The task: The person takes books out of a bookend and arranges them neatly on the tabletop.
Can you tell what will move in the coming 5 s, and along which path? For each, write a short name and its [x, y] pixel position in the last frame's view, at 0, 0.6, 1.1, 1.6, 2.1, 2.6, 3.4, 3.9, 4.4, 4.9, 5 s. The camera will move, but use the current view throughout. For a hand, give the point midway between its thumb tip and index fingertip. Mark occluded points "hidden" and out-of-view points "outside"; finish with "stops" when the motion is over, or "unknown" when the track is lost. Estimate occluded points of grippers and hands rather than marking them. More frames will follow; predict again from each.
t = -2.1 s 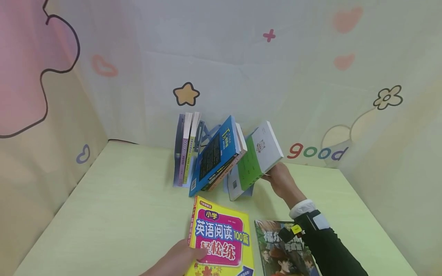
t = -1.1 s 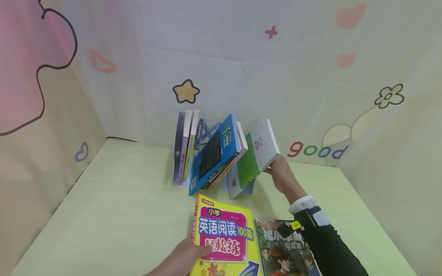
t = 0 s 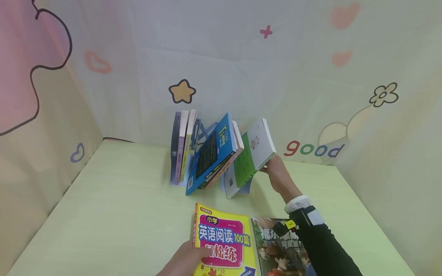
left hand: [212, 244] [206, 244] [204, 241] [201, 240] [193, 211] [183, 153] [193, 129] [190, 127] [189, 127] [187, 128] [187, 129]
right hand: [260, 146] [259, 147] [260, 147] [260, 148] [261, 154] [262, 159] stops

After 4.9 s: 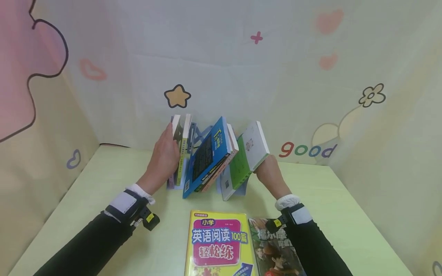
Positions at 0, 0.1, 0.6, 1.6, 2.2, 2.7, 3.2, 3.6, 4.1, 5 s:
purple and white book with whale cover: [174, 150] [174, 150] [173, 153] [165, 173] [157, 174] [142, 177] [147, 188] [161, 202] [183, 219] [204, 231]
left hand: [182, 131] [182, 133] [180, 142] [169, 178] [155, 177] [132, 175] [131, 182] [146, 187] [170, 192] [194, 194]
right hand: [256, 159] [256, 159] [256, 160] [256, 160] [255, 159] [253, 156] [252, 157] [251, 168] [245, 188] [217, 218]

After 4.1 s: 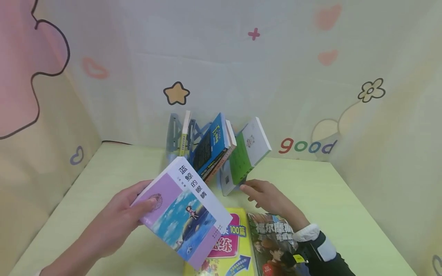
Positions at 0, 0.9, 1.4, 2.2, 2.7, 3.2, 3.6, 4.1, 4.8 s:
purple and white book with whale cover: [182, 213] [203, 224] [201, 223] [205, 216] [205, 213] [195, 220] [188, 226] [183, 228] [173, 230]
left hand: [169, 186] [193, 189] [190, 188] [178, 183] [165, 188] [173, 196] [176, 203] [172, 205] [164, 208]
right hand: [244, 183] [216, 212] [213, 208] [219, 200] [216, 200] [207, 204] [201, 211] [198, 212] [207, 209]

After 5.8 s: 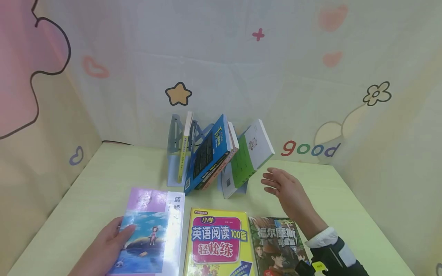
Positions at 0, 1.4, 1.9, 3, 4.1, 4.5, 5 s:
purple and white book with whale cover: [151, 235] [141, 242] [143, 242] stops
left hand: [143, 216] [135, 225] [136, 225] [135, 228] [163, 154] [176, 136] [194, 123]
right hand: [269, 167] [258, 145] stops

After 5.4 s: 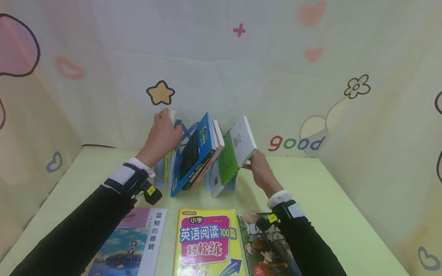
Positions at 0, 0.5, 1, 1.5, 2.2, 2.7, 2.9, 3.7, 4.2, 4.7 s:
yellow and white book with Ferris wheel cover: [169, 149] [170, 148] [168, 148] [172, 149] [164, 156] [159, 165] [154, 167] [141, 180] [134, 176] [155, 180]
left hand: [180, 120] [177, 127] [180, 136] [182, 138] [168, 152] [164, 161] [159, 163] [134, 172] [117, 171] [131, 172]

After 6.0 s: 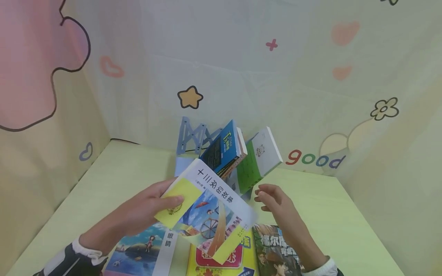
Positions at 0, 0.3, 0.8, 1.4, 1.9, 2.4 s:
yellow and white book with Ferris wheel cover: [205, 212] [209, 219] [208, 226] [214, 234] [222, 223] [227, 215]
left hand: [195, 184] [200, 187] [202, 192] [208, 197] [193, 176] [181, 184]
right hand: [259, 186] [241, 195] [225, 215] [220, 225] [226, 211] [234, 202]

